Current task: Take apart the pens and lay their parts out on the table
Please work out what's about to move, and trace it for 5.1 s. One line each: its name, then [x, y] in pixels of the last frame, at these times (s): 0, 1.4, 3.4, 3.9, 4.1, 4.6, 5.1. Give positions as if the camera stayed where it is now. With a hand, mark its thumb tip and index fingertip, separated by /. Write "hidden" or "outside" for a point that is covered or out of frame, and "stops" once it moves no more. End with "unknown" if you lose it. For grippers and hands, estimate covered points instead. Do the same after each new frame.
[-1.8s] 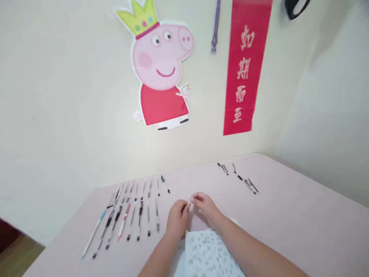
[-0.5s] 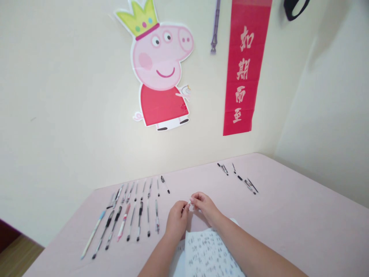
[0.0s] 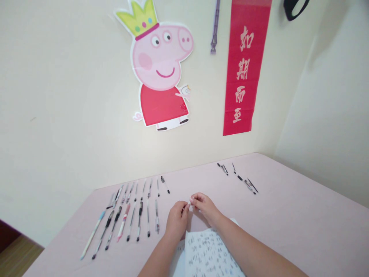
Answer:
white pen barrel: [187, 206] [186, 204] [185, 203] [180, 201] [177, 199] [189, 215] [189, 215]
thin black ink refill: hidden [190, 199] [196, 191] [210, 189] [207, 187] [196, 192] [192, 197]
left hand: [188, 205]/[190, 210] [186, 204]/[188, 208] [184, 209]/[189, 205] [179, 205]/[181, 197] [177, 201]/[176, 192] [182, 203]/[184, 201] [184, 205]/[186, 202]
right hand: [190, 200]/[191, 202] [201, 198]/[197, 195] [201, 194]/[200, 182] [208, 188]/[214, 177] [205, 188]/[210, 179] [200, 195]/[195, 195] [198, 199]/[192, 202]

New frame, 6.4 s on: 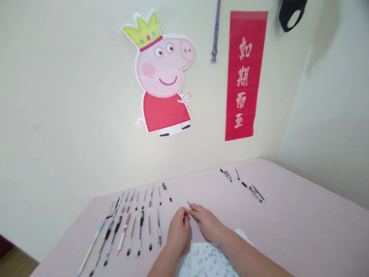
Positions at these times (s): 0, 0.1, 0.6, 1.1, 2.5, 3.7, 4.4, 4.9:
white pen barrel: [189, 210] [188, 207] [206, 182] [214, 172] [219, 177] stops
right hand: [194, 217]/[186, 209] [194, 215]/[187, 208] [212, 191]/[205, 183] [217, 179]/[212, 173] [209, 191]/[207, 192] [217, 191]/[217, 195] [204, 229]/[208, 235] [192, 233]/[196, 238]

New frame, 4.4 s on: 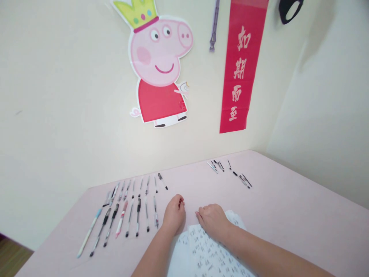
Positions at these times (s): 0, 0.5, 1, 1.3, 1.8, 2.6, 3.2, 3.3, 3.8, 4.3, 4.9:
clear pen with black grip: [163, 182] [163, 182] [161, 179] [165, 179] [182, 186] [184, 201] [183, 202] stops
clear and black pen cap: [160, 176] [160, 176] [160, 176] [165, 175] [184, 179] [191, 195] [187, 199] stops
right hand: [197, 212]/[201, 216] [186, 216]/[190, 220] [186, 208]/[187, 212] [187, 204]/[189, 210] [191, 197]/[191, 205] [190, 191]/[192, 196] [185, 196]/[184, 200] stops

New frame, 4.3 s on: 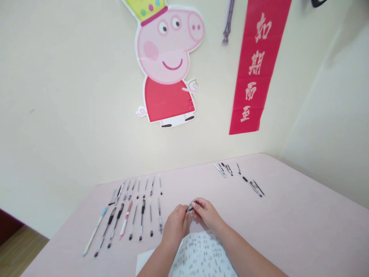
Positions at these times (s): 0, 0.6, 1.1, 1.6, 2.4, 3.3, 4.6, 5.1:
clear and black pen cap: [193, 205] [192, 206] [200, 198] [196, 205] hidden hidden hidden hidden
right hand: [191, 203]/[191, 208] [191, 202]/[192, 208] [201, 194]/[200, 198] [198, 207]/[193, 204] [191, 206]/[193, 208] [191, 204]/[193, 207] [193, 203]/[192, 203] [193, 202]/[192, 203]

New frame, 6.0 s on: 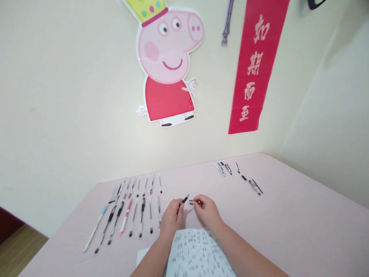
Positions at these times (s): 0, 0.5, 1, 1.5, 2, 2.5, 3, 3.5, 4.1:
clear pen with black grip: [183, 202] [183, 203] [187, 205] [188, 206] [185, 205] [186, 206] [191, 220] [195, 214] [187, 208]
small metal pen tip: [194, 202] [191, 207] [191, 209] [191, 209] [191, 209] [191, 209] [191, 209] [191, 209] hidden
thin black ink refill: [189, 195] [189, 195] [192, 200] [196, 196] [218, 189] [203, 192] [197, 197] [194, 200] hidden
left hand: [182, 205]/[185, 203] [182, 206]/[185, 203] [186, 208]/[189, 205] [187, 209]/[189, 206] [184, 207]/[187, 202] [185, 199]/[184, 196] [187, 210]/[189, 207] [186, 210]/[189, 208] [184, 213]/[186, 215]
right hand: [195, 203]/[192, 203] [193, 210]/[189, 209] [192, 199]/[191, 201] [200, 191]/[198, 195] [220, 183]/[220, 182] [202, 193]/[197, 189] [202, 200]/[196, 201] [198, 200]/[193, 201] [192, 212]/[183, 205]

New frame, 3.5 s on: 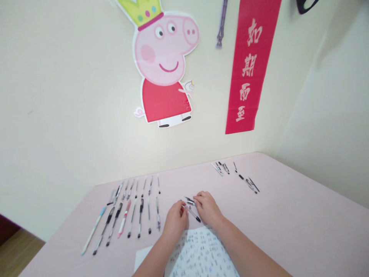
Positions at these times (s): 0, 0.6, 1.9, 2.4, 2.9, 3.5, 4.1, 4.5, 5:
clear pen with black grip: [191, 212] [183, 207] [231, 185] [236, 189] stops
thin black ink refill: [191, 199] hidden hidden hidden hidden [239, 182] stops
left hand: [184, 210]/[187, 208] [182, 213]/[184, 214] [182, 216]/[184, 218] [183, 216]/[184, 217] [183, 216]/[184, 218] [182, 216]/[184, 217] [182, 211]/[184, 206] [166, 205]/[167, 200] [157, 210]/[161, 200]
right hand: [195, 200]/[191, 201] [190, 211]/[181, 205] [238, 191]/[230, 181] [239, 191]/[233, 181] [238, 189]/[232, 181] [230, 187]/[224, 181] [205, 203]/[197, 203] [206, 202]/[198, 200] [205, 202]/[197, 200]

